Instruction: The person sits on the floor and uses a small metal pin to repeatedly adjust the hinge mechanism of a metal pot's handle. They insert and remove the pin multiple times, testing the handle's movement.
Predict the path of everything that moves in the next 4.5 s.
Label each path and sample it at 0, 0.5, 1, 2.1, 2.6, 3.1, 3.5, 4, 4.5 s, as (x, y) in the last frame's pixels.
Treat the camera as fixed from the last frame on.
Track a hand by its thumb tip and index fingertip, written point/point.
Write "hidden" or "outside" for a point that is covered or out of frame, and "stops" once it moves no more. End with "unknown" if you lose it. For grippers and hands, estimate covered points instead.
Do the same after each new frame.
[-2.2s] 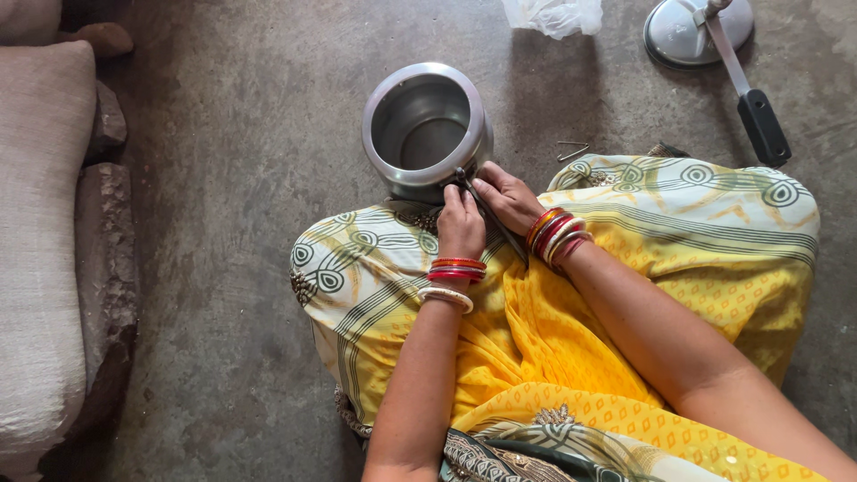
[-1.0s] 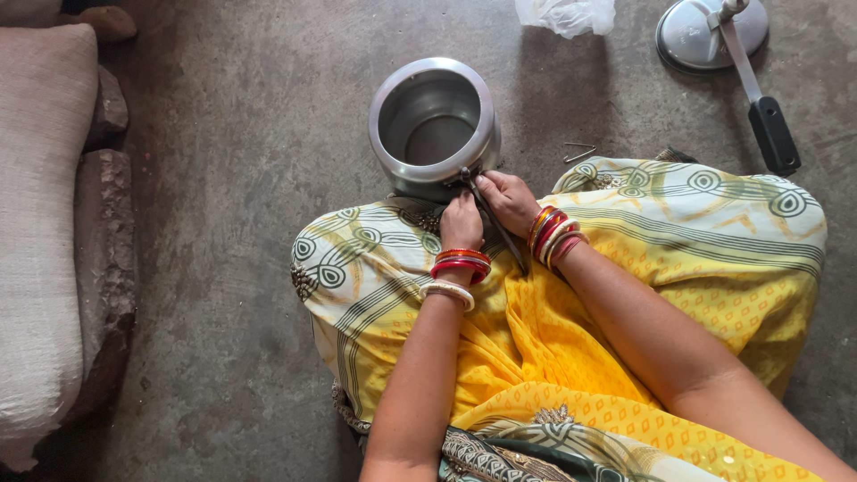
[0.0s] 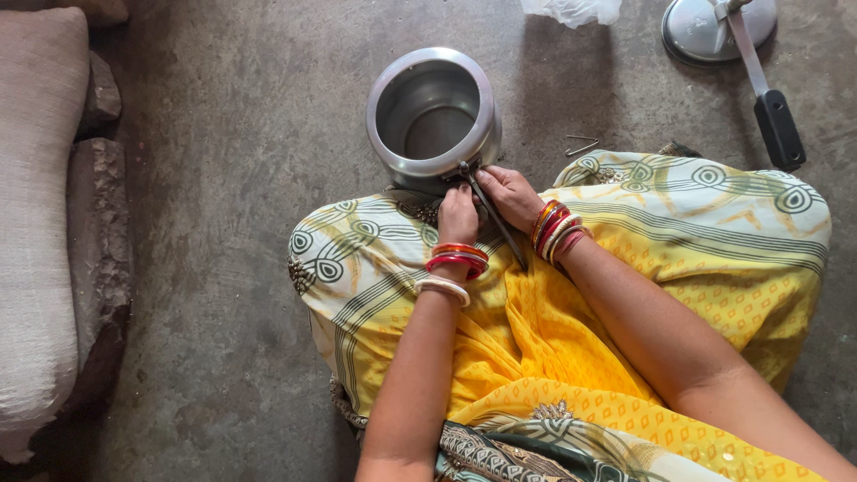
metal pressure cooker pot with handle: (434, 120) (435, 118) (435, 119) (434, 118) (433, 123) (428, 121) (437, 115) (432, 119) (443, 100)
left hand: (464, 182)/(472, 195) (463, 179)/(472, 196) (466, 184)/(474, 194) (447, 162)/(479, 180) (412, 139)/(415, 136) (411, 162)/(406, 157) (415, 99)/(399, 95) (302, 208)/(296, 224) (458, 178)/(433, 121)
right hand: (479, 172)/(469, 183) (481, 172)/(472, 184) (480, 174)/(469, 183) (481, 170)/(480, 182) (482, 178)/(480, 186) (477, 175)/(478, 187) (480, 175)/(476, 183) (482, 174)/(478, 186) (527, 233)/(533, 233)

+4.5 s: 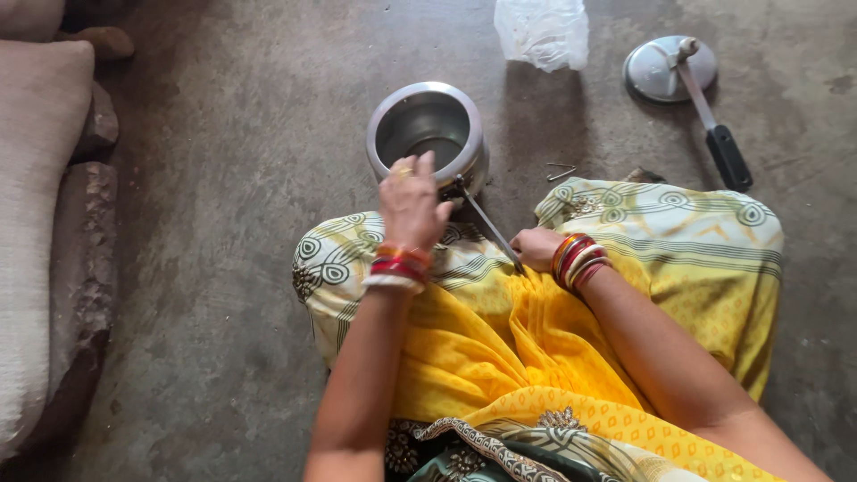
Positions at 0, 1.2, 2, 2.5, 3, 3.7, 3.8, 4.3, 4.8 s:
metal pressure cooker pot with handle: (428, 142) (451, 164) (438, 154) (435, 148) (428, 145) (433, 143) (439, 141) (458, 146) (481, 150)
small open metal safety pin: (561, 170) (561, 170) (561, 170) (561, 170) (561, 170) (561, 170) (573, 163) (574, 157) (574, 150)
left hand: (447, 204)/(424, 156) (436, 137)/(403, 132) (407, 126)/(390, 140) (402, 126)/(381, 137) (392, 130)/(375, 144) (401, 128)/(376, 136) (407, 124)/(380, 129) (431, 133)/(404, 120) (463, 144)/(439, 118)
right hand: (509, 256)/(514, 257) (514, 269)/(504, 253) (534, 170)/(521, 187) (464, 248)/(454, 216) (471, 231)/(478, 185) (588, 169)/(584, 162) (588, 173)/(587, 170) (578, 164)/(588, 157) (581, 158)/(579, 156)

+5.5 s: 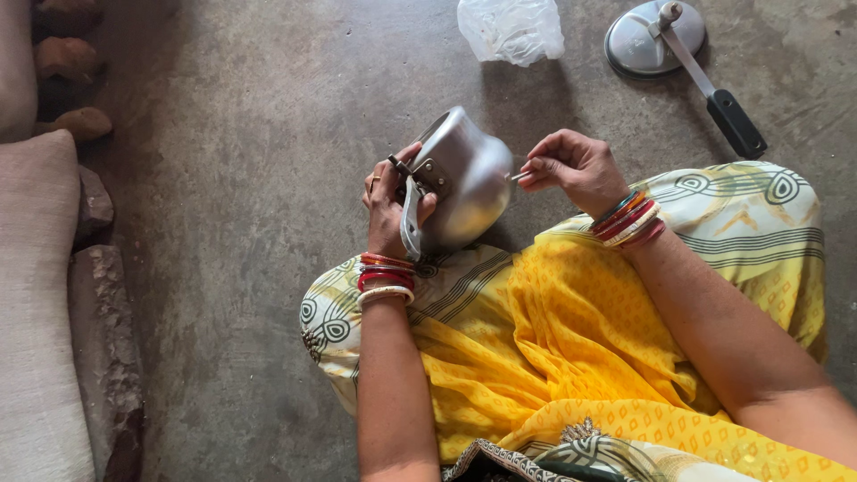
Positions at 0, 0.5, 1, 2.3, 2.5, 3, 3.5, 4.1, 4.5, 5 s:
small open metal safety pin: (520, 173) (474, 194) (456, 193) (460, 188) (461, 187) (480, 182) (472, 190) (466, 194) (475, 183) (480, 173)
left hand: (441, 201)/(418, 150) (442, 208)/(428, 152) (449, 216)/(438, 156) (454, 208)/(437, 152) (455, 210)/(440, 154) (453, 210)/(436, 154) (453, 212)/(436, 154) (443, 205)/(436, 152) (440, 196)/(427, 149) (440, 183)/(428, 148)
right hand: (537, 159)/(534, 152) (491, 187)/(488, 180) (470, 196)/(473, 189) (472, 198)/(475, 194) (470, 186)/(473, 183) (489, 188)/(495, 174) (486, 195)/(482, 189) (474, 196)/(476, 189) (482, 187)/(485, 180) (490, 183)/(491, 178)

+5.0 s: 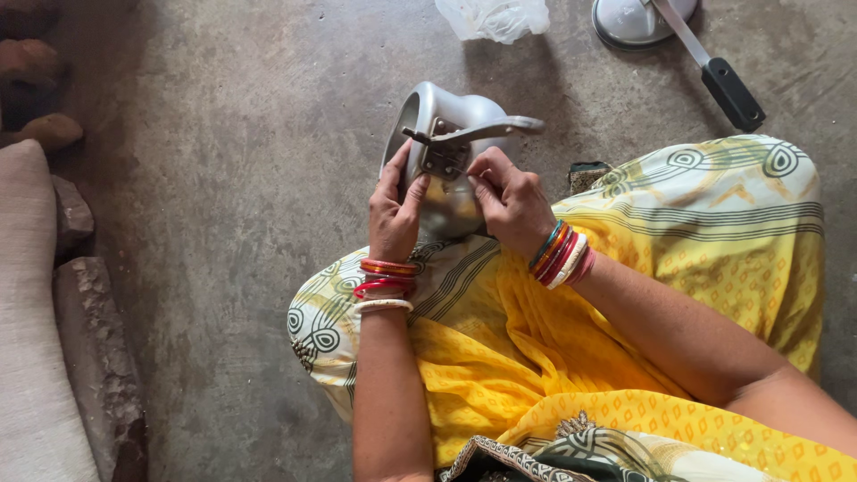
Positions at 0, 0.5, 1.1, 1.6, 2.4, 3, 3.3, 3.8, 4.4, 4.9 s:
metal pressure cooker pot with handle: (446, 158) (451, 158) (460, 156) stops
small open metal safety pin: (462, 169) (467, 163) hidden hidden hidden (513, 146) (492, 155) (494, 150) (506, 152) (498, 144)
left hand: (424, 178)/(410, 143) (444, 181)/(433, 148) (460, 191)/(450, 150) (466, 187)/(460, 151) (461, 183)/(455, 150) (465, 178)/(451, 148) (465, 181)/(455, 151) (474, 183)/(464, 152) stops
right hand: (475, 176)/(476, 171) (479, 171)/(479, 171) (492, 159)/(491, 164) (498, 156)/(495, 161) (526, 158)/(521, 150) (515, 159)/(522, 158) (492, 185)/(499, 171) (497, 175)/(500, 170) (514, 178)/(515, 170) (500, 181)/(502, 174)

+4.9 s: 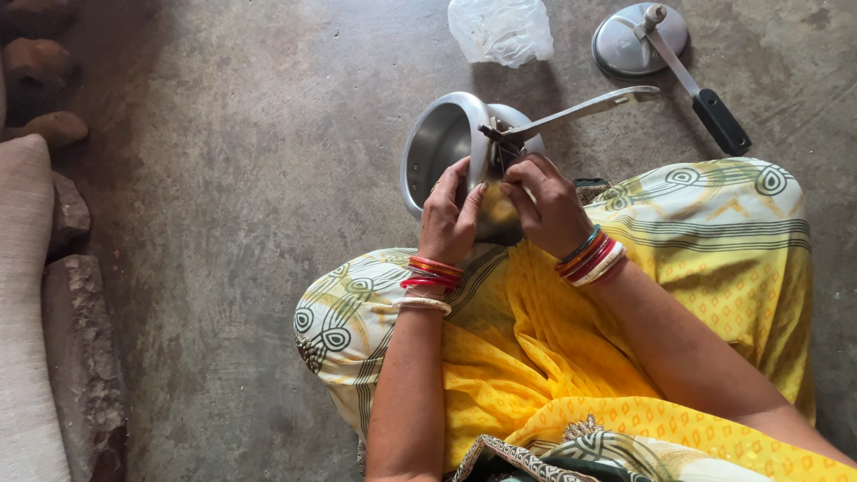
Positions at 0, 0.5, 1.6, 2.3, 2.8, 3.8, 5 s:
small open metal safety pin: (508, 151) hidden hidden hidden hidden hidden (538, 159)
left hand: (480, 185)/(472, 159) (480, 184)/(472, 157) (487, 183)/(479, 156) (498, 190)/(487, 168) (502, 193)/(489, 181) (514, 197)/(493, 194) (508, 189)/(490, 189)
right hand: (507, 186)/(510, 179) (521, 167)/(524, 167) (534, 157)/(534, 158) (527, 160)/(535, 159) (523, 160)/(533, 161) (523, 172)/(533, 168) (546, 160)/(539, 156)

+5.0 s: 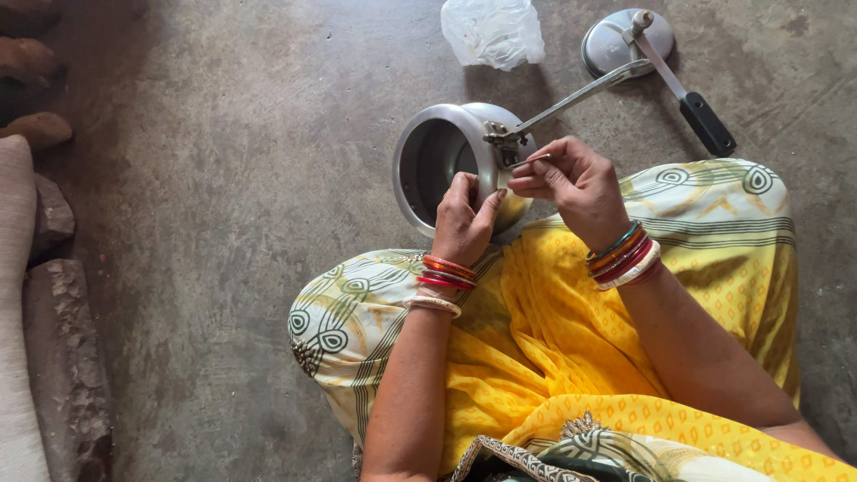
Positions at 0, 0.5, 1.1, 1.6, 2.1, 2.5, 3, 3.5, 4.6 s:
small open metal safety pin: (530, 162) hidden hidden hidden hidden (526, 161) (513, 168) (500, 173) (493, 163)
left hand: (501, 191)/(483, 192) (505, 196)/(485, 194) (507, 199)/(489, 193) (507, 198)/(488, 194) (506, 195)/(487, 191) (488, 181)/(475, 186) (490, 183)/(477, 188) (488, 184)/(476, 188) (446, 161)/(442, 199)
right hand: (538, 163)/(532, 159) (525, 159)/(522, 142) (525, 142)/(524, 135) (524, 153)/(529, 152) (521, 169)/(525, 164) (544, 157)/(543, 157) (533, 159)/(534, 160) (524, 167)/(523, 167) (512, 155)/(513, 161)

